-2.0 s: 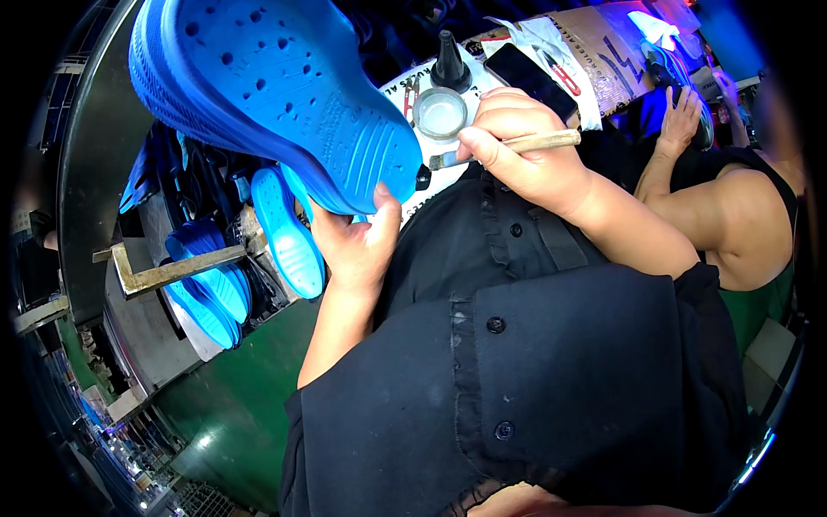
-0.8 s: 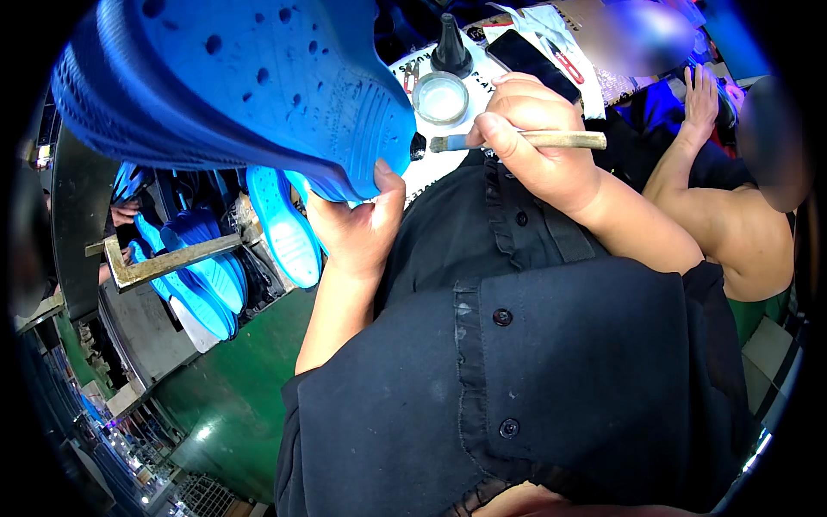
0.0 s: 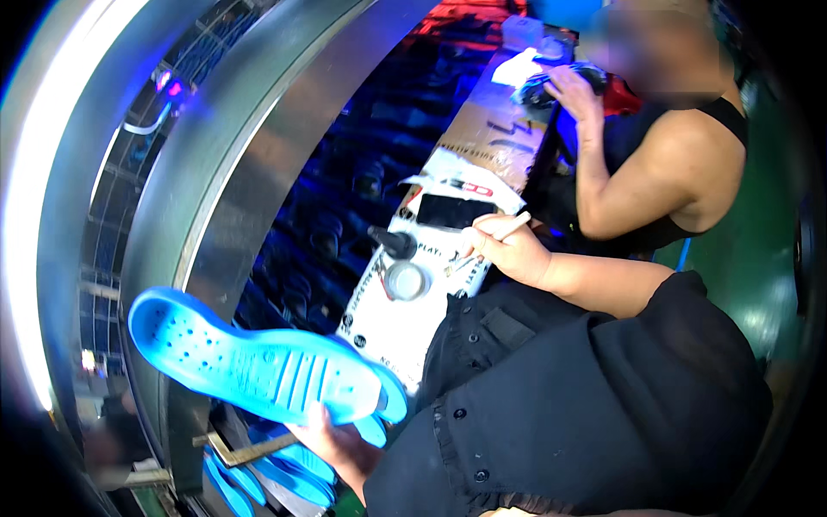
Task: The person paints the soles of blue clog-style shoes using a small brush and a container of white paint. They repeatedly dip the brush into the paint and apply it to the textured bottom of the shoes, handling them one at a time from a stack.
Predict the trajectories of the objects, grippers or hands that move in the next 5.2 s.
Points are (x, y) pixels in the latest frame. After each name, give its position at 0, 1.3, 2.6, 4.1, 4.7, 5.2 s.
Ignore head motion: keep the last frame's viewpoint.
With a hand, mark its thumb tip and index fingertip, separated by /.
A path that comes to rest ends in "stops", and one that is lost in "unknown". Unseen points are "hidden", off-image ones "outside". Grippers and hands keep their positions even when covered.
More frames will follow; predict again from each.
small wooden-handled brush: (488, 242) (599, 221) (571, 209) (473, 229) (424, 255) (427, 256)
blue shoe sole: (252, 364) (257, 361) (261, 329) hidden hidden hidden
blue shoe sole: (389, 394) (389, 394) (389, 394) (389, 394) (389, 394) (345, 360)
left hand: (321, 399)/(286, 380) (296, 405)/(282, 383) (323, 373)/(283, 353) (372, 401)/(352, 390) (371, 393)/(357, 388) (375, 388)/(379, 387)
right hand: (477, 233)/(477, 250) (594, 198)/(583, 221) (569, 181)/(558, 205) (463, 207)/(464, 231) (411, 259)/(417, 263) (409, 252)/(421, 259)

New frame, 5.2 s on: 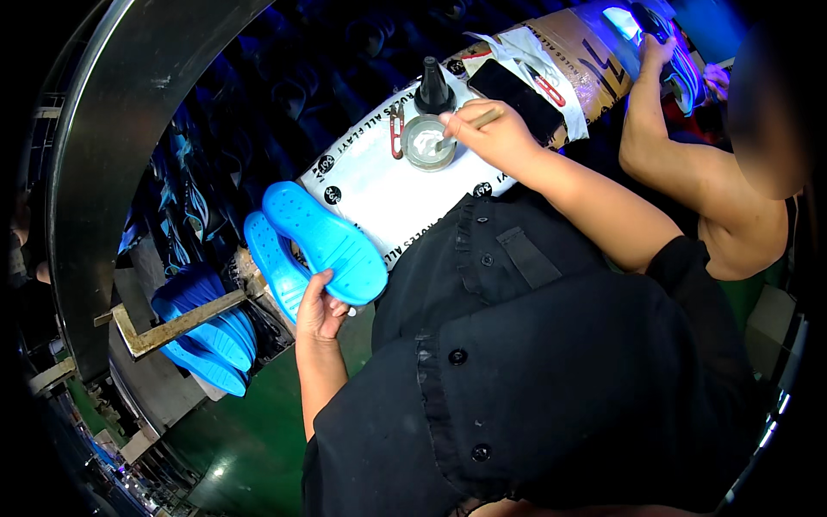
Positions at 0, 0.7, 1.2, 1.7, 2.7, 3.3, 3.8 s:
small wooden-handled brush: (468, 128) (509, 150) (507, 200) (500, 199) (481, 208) (579, 132) (598, 131)
blue shoe sole: (323, 240) (243, 201) (238, 191) (247, 186) (244, 194) outside hidden
left hand: (329, 272)/(333, 269) (346, 241)/(296, 218) (360, 231)/(301, 206) (362, 235)/(307, 208) (371, 230)/(342, 219) (371, 246)/(309, 120) unknown
right hand: (449, 113)/(454, 128) (492, 131)/(476, 154) (470, 198)/(475, 200) (460, 205)/(464, 200) (442, 212)/(454, 206) (574, 107)/(554, 129) (592, 110)/(578, 127)

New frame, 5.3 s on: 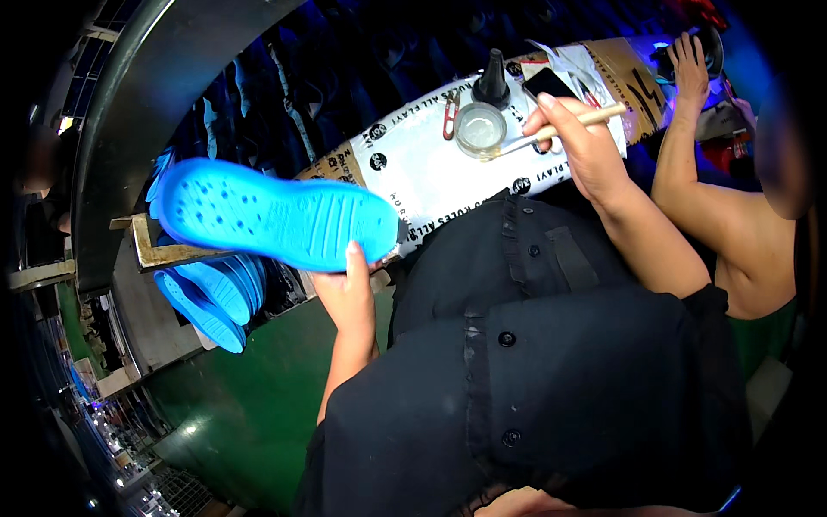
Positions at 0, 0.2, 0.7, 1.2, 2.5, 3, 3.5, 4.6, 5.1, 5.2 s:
small wooden-handled brush: (556, 131) (541, 153) (540, 168) (536, 179) (553, 174) (555, 171) (606, 159) (617, 155) (471, 119) (425, 139)
blue shoe sole: (278, 220) (271, 155) (296, 103) (308, 104) (276, 119) (251, 189) (221, 154) hidden hidden hidden
left hand: (354, 245)/(343, 236) (371, 207)/(346, 191) (406, 184)/(378, 159) (411, 181)/(383, 158) (420, 180)/(383, 148) (417, 174)/(388, 148) (396, 166)/(353, 136) (413, 169)/(403, 153) (226, 357)/(233, 365) (224, 349)/(231, 352)
right hand: (544, 102)/(529, 132) (512, 130)/(504, 161) (500, 162)/(508, 169) (499, 174)/(509, 175) (517, 160)/(522, 167) (528, 158)/(529, 161) (590, 132)/(575, 153) (623, 129)/(605, 148) (452, 95)/(436, 122) (371, 138)/(352, 151)

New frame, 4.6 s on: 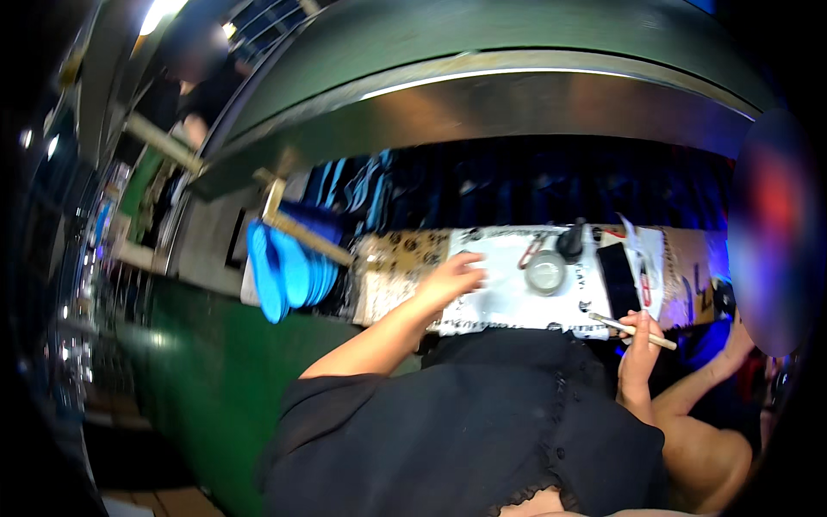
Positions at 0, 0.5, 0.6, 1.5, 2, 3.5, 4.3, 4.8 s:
small wooden-handled brush: (632, 331) (530, 266) (497, 265) (338, 256) (352, 290) (456, 287) (602, 294) (584, 284)
stack of blue shoe soles: (265, 271) (265, 271) (265, 271) (270, 258) (287, 330) (361, 269) stops
stack of blue shoe soles: (308, 262) (308, 262) (308, 262) (302, 253) (306, 307) (407, 287) stops
blue shoe sole: (292, 262) (292, 262) (292, 262) (307, 245) (322, 301) (397, 272) (421, 250) (407, 233)
left hand: (482, 277)/(482, 262) (259, 318)/(257, 328) (261, 312)/(262, 318) (275, 261)/(288, 255) (310, 352)/(315, 338) (359, 326)/(356, 326) (452, 318)/(451, 304) (448, 295)/(441, 280)
right hand: (645, 312)/(625, 322) (526, 245)/(510, 257) (465, 246)/(450, 247) (311, 267)/(348, 244) (340, 316)/(353, 278) (458, 306)/(454, 284) (608, 281)/(593, 286) (579, 283)/(575, 276)

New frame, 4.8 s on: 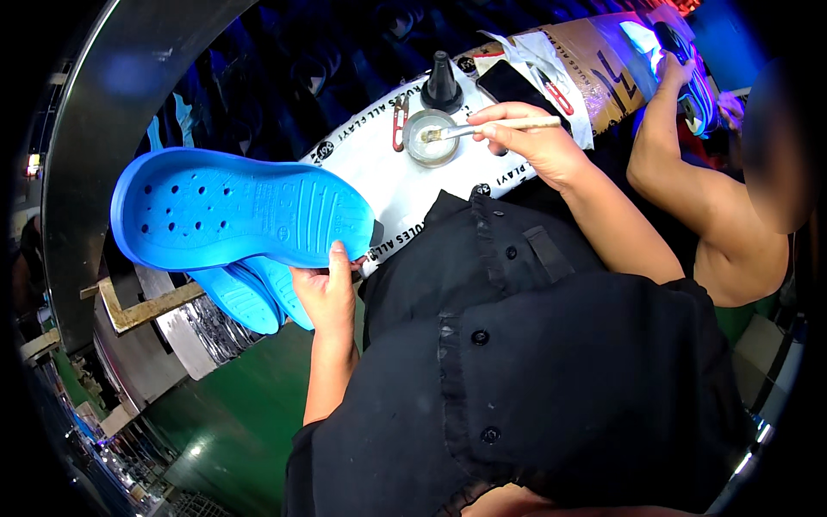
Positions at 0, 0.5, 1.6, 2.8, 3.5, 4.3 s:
small wooden-handled brush: (491, 127) (493, 129) (486, 117) (468, 180) (458, 201) (462, 198)
blue shoe sole: (246, 211) (237, 226) (236, 204) (240, 135) (246, 136) (242, 153)
left hand: (336, 243)/(316, 231) (328, 242)/(315, 230) (329, 237)/(308, 227) (352, 211)/(321, 194) (356, 212)/(327, 197) (352, 212)/(325, 201)
right hand: (485, 129)/(474, 123) (484, 130)/(473, 128) (471, 111)/(465, 117) (433, 181)/(437, 179) (418, 204)/(433, 201) (420, 205)/(433, 201)

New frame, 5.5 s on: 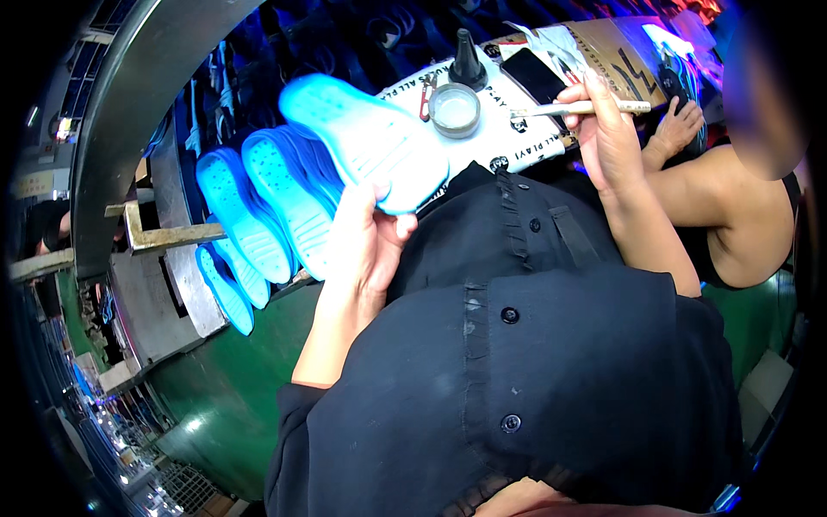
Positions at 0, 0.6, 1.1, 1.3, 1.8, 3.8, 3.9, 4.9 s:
small wooden-handled brush: (581, 109) (579, 113) (623, 128) (621, 129) (545, 108) (473, 142) (472, 141) (477, 135)
blue shoe sole: (368, 140) (417, 101) hidden hidden hidden hidden hidden hidden
blue shoe sole: (287, 198) (287, 198) (287, 198) (287, 198) (287, 198) (274, 99) (273, 100) (250, 127)
left hand: (384, 181)/(384, 175) (372, 207)/(397, 174) unknown
right hand: (593, 75)/(564, 94) (583, 89)/(562, 108) (627, 109)/(609, 121) (621, 111)/(603, 123) (543, 90)/(526, 108) (438, 134)/(449, 145) (439, 134)/(449, 143) (446, 121)/(453, 135)

